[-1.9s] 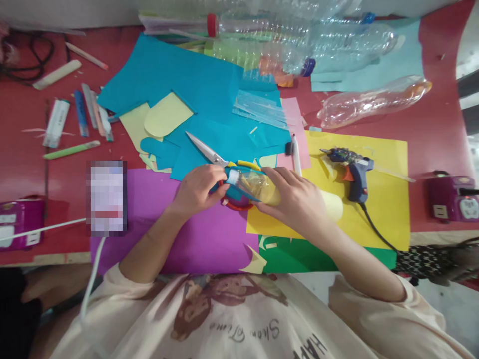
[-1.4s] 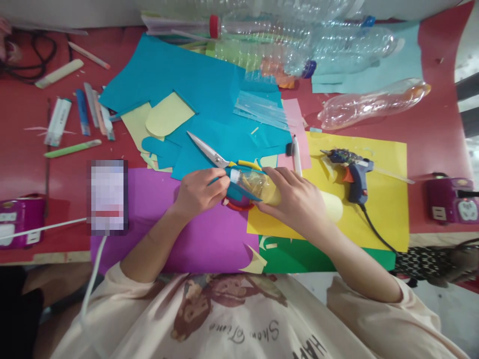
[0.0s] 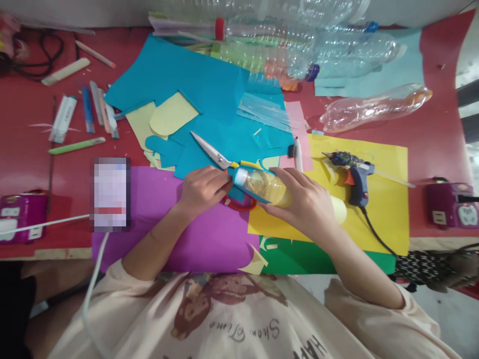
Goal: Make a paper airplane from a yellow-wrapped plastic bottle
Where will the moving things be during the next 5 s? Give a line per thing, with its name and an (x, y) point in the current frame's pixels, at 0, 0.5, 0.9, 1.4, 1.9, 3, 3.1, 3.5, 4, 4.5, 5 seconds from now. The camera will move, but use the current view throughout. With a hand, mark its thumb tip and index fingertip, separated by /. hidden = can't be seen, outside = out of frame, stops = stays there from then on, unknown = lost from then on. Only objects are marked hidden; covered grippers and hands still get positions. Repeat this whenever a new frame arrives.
yellow-wrapped plastic bottle: (290, 195) (293, 199) (289, 204) (288, 210) (290, 210) (295, 207) (295, 206) (295, 206) (289, 203) (285, 203) (289, 201)
blue paper strip: (237, 183) (236, 186) (231, 196) (231, 204) (233, 205) (239, 196) (238, 196) (237, 196) (232, 191) (230, 192) (234, 184)
left hand: (232, 179)/(227, 186) (226, 183)/(225, 188) (233, 192)/(236, 185) (237, 196)/(230, 197) (240, 196)/(234, 197) (236, 187)/(239, 187) (236, 189)/(240, 186) (239, 187)/(235, 189) (230, 179)/(236, 187) (230, 181)/(233, 192) (236, 174)/(229, 180)
right hand: (262, 198)/(268, 172) (263, 203)/(266, 178) (260, 211)/(261, 185) (260, 217)/(259, 188) (261, 217)/(260, 188) (272, 212)/(271, 185) (272, 211)/(272, 185) (270, 213)/(270, 185) (262, 208)/(266, 180) (260, 210)/(262, 179) (263, 203)/(267, 177)

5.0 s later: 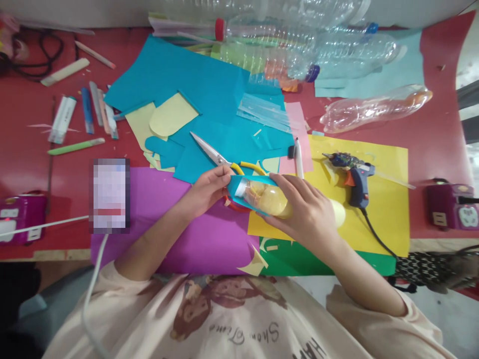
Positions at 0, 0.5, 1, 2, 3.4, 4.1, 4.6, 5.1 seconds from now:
blue paper strip: (234, 185) (235, 183) (239, 182) (243, 178) (243, 181) (242, 178) stops
left hand: (236, 175)/(229, 181) (236, 178)/(225, 176) (236, 176)/(232, 179) (237, 174)/(228, 190) (240, 176)/(226, 181) (239, 183)/(229, 184) (242, 180)/(236, 176) (242, 181)/(237, 172)

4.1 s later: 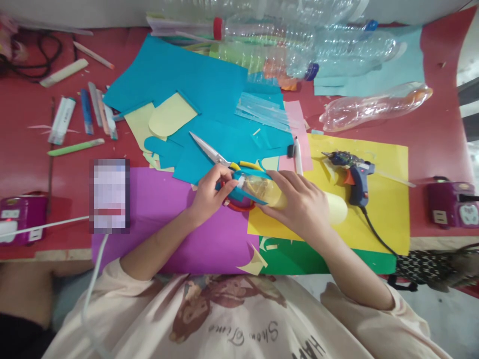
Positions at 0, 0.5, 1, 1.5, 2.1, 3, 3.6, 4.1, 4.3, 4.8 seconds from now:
yellow-wrapped plastic bottle: (291, 197) (291, 200) (291, 201) (291, 200) (292, 203) (272, 108) (248, 87) stops
blue paper strip: (241, 177) (242, 177) (243, 176) (243, 176) (244, 183) (215, 165) (209, 164) (211, 164) (219, 171) (241, 189)
scissors with red and yellow handles: (227, 164) (227, 164) (227, 164) (227, 164) (227, 164) (227, 164) (227, 165) (218, 128) stops
left hand: (238, 182)/(228, 183) (241, 180)/(235, 176) (241, 180)/(237, 171) (242, 182)/(235, 175) (239, 187)/(238, 183) (214, 157)/(204, 144) (212, 154)/(197, 140) (213, 154)/(199, 144) (221, 161)/(208, 148) (241, 185)/(230, 155)
right hand: (260, 196)/(266, 175) (266, 196)/(267, 177) (264, 196)/(268, 178) (264, 197)/(265, 177) (264, 202)/(264, 182) (236, 129)/(233, 95) (246, 193)/(242, 175) (248, 136)/(242, 129) (253, 132)/(245, 128) (297, 168)/(292, 151)

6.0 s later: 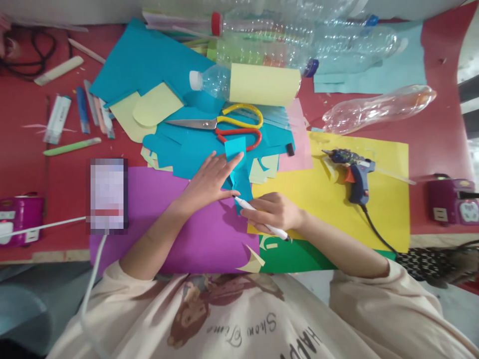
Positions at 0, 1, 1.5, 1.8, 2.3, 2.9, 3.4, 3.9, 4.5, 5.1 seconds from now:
blue paper strip: (239, 176) (245, 182) stops
white marker pen: (263, 218) (283, 173) (272, 179) (270, 179) (269, 179) (269, 181) (269, 182) (276, 180) (279, 174) (282, 174)
left hand: (242, 194)/(245, 153) (241, 202)/(242, 160) stops
right hand: (250, 225)/(239, 219) (256, 172)/(266, 175) (251, 180)/(254, 182) (250, 180)/(255, 182) (249, 181)/(252, 183) (247, 184)/(250, 186) (247, 186)/(250, 189) (254, 183)/(259, 186) (256, 175)/(262, 180) (261, 175)/(269, 179)

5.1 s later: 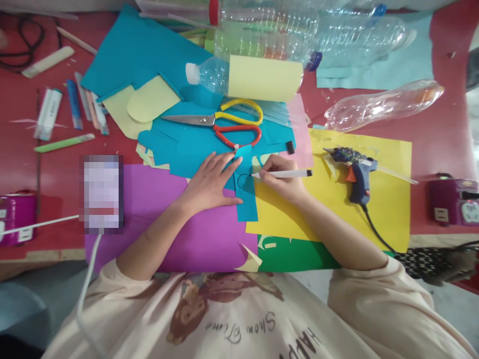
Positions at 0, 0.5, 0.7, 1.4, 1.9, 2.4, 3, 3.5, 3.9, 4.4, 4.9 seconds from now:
blue paper strip: (245, 182) (245, 182) (245, 182) (245, 182) (245, 182) (245, 182) (245, 182) (245, 182) (245, 179) (243, 171) (246, 172)
white marker pen: (281, 175) (282, 175) (284, 176) (270, 185) (282, 180) (284, 180) (282, 180) (284, 171) (276, 159) (279, 174) (272, 181)
right hand: (259, 174)/(267, 177) (258, 176)/(268, 179) (259, 178)/(268, 182) (249, 189)/(252, 190) (257, 185)/(264, 188) (259, 184)/(265, 187) (259, 184)/(265, 187) (262, 160)/(256, 158) (256, 157)/(255, 138) (259, 166)/(253, 159) (249, 180)/(254, 181)

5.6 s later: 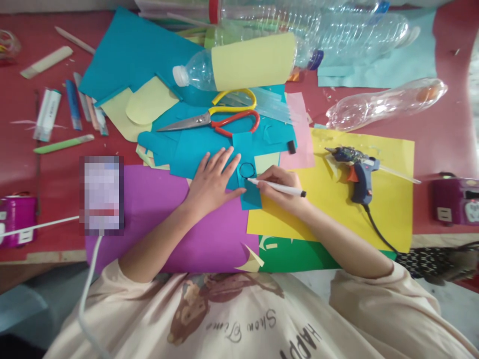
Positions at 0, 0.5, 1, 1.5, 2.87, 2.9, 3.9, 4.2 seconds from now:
white marker pen: (277, 186) (276, 186) (275, 187) (274, 190) (273, 195) stops
left hand: (245, 189)/(241, 156) (241, 194)/(239, 157) (241, 194)/(239, 157) (239, 180)/(239, 156) stops
right hand: (255, 185)/(259, 186) (255, 184)/(258, 186) (256, 186)/(258, 188) (254, 189)/(254, 192) (253, 200)/(253, 202) (253, 200)/(253, 202) (255, 203)/(255, 205) (258, 204)/(259, 207)

